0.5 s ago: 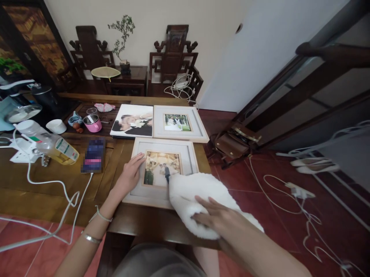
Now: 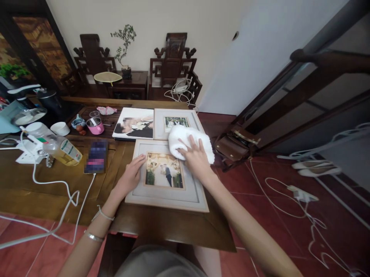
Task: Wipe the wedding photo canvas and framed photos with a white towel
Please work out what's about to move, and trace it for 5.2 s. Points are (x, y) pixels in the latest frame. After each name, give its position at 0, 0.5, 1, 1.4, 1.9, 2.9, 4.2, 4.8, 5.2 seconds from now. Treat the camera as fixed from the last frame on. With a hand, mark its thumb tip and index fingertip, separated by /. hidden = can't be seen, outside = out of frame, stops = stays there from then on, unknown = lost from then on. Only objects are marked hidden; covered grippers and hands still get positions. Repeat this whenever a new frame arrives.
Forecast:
white towel: (191, 144) (192, 198) (186, 147) (191, 199) (185, 146) (183, 148) hidden (195, 172) (191, 179)
right hand: (189, 158)/(176, 150) (202, 226)/(171, 216) (183, 162)/(170, 153) (202, 229)/(170, 221) (182, 162)/(169, 153) (182, 164)/(167, 156) unknown

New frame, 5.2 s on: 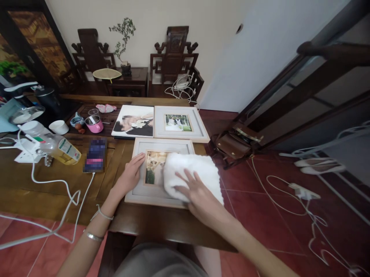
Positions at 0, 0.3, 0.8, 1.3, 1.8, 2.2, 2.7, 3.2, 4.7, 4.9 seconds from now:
white towel: (192, 178) (190, 145) (191, 196) (185, 145) (177, 182) (176, 146) (180, 168) (161, 165) (192, 146) (200, 161)
left hand: (138, 167)/(148, 158) (138, 167)/(148, 158) (138, 167)/(148, 157) (138, 168)/(147, 157) (137, 168)/(148, 157) (138, 168)/(148, 157) (139, 167)/(149, 157) (141, 163)/(143, 149) (137, 167)/(148, 160) (136, 167)/(148, 159)
right hand: (197, 200)/(173, 186) (186, 160)/(174, 150) (198, 222)/(169, 212) (181, 162)/(168, 154) (186, 206)/(160, 199) (175, 163)/(161, 158) (194, 188)/(165, 179) (155, 187)/(143, 182) (197, 156)/(180, 154) (207, 178)/(186, 173)

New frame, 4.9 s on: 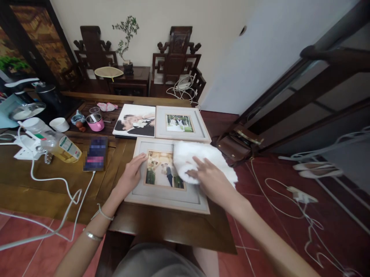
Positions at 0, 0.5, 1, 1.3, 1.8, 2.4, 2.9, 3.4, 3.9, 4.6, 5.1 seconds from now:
white towel: (201, 162) (199, 163) (200, 171) (201, 199) (193, 151) (190, 174) (192, 184) (184, 158) (185, 183) (185, 148) (182, 186)
right hand: (208, 179)/(187, 174) (206, 179)/(184, 167) (196, 186)/(182, 182) (208, 223)/(180, 213) (191, 165)/(177, 157) (191, 196)/(171, 184) (191, 196)/(171, 186) (183, 176)/(167, 165) (188, 207)/(165, 197) (182, 166)/(168, 156) (194, 210)/(164, 199)

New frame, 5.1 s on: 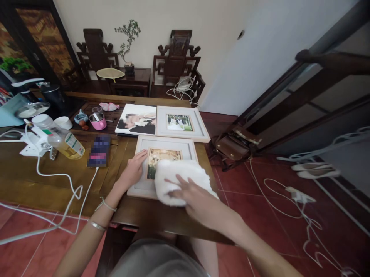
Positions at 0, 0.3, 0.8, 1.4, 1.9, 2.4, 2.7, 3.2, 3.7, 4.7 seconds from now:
white towel: (182, 181) (176, 148) (199, 178) (185, 172) (193, 148) (185, 186) (198, 145) (193, 189) (185, 158) (195, 169)
right hand: (193, 202)/(165, 193) (171, 164)/(158, 155) (212, 203)/(185, 198) (189, 193)/(168, 184) (192, 165)/(176, 155) (201, 211)/(171, 202) (204, 164)/(187, 153) (204, 213)/(175, 201) (185, 176)/(168, 167) (208, 187)/(183, 176)

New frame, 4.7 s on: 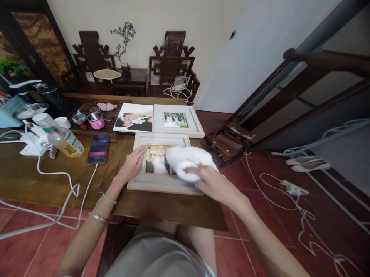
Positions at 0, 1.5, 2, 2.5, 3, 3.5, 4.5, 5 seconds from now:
white towel: (190, 162) (155, 138) (197, 175) (191, 140) (198, 188) (186, 151) (183, 154) (188, 144)
left hand: (142, 156)/(148, 149) (137, 161)/(149, 160) (136, 160)/(148, 157) (141, 158)/(148, 151) (137, 160)/(147, 151) (137, 159)/(147, 150) (139, 154)/(146, 149) (135, 157)/(146, 151)
right hand: (202, 179)/(180, 170) (159, 152)/(147, 148) (206, 193)/(182, 187) (194, 154)/(180, 146) (208, 213)/(180, 202) (182, 166)/(170, 154) (177, 168)/(167, 159) (186, 158)/(173, 145)

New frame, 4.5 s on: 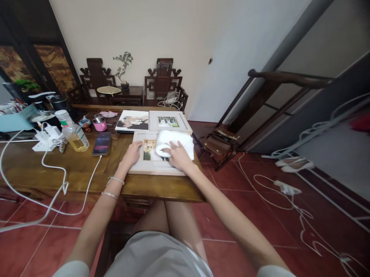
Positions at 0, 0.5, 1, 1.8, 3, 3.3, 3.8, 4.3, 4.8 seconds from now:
white towel: (175, 145) (178, 137) (169, 162) (175, 165) (163, 137) (154, 152) (173, 133) (171, 134) (179, 167)
left hand: (138, 149)/(144, 144) (135, 151)/(144, 146) (136, 151)/(145, 144) (136, 151)/(144, 144) (137, 149)/(144, 142) (138, 142)/(142, 139) (136, 152)/(146, 148) (135, 153)/(145, 152) (136, 152)/(145, 146)
right hand: (171, 157)/(162, 150) (178, 148)/(167, 139) (176, 175)/(158, 168) (183, 180)/(162, 170) (159, 149)/(148, 142) (157, 166)/(140, 162) (178, 146)/(168, 139) (171, 143)/(162, 140) (200, 176)/(178, 174)

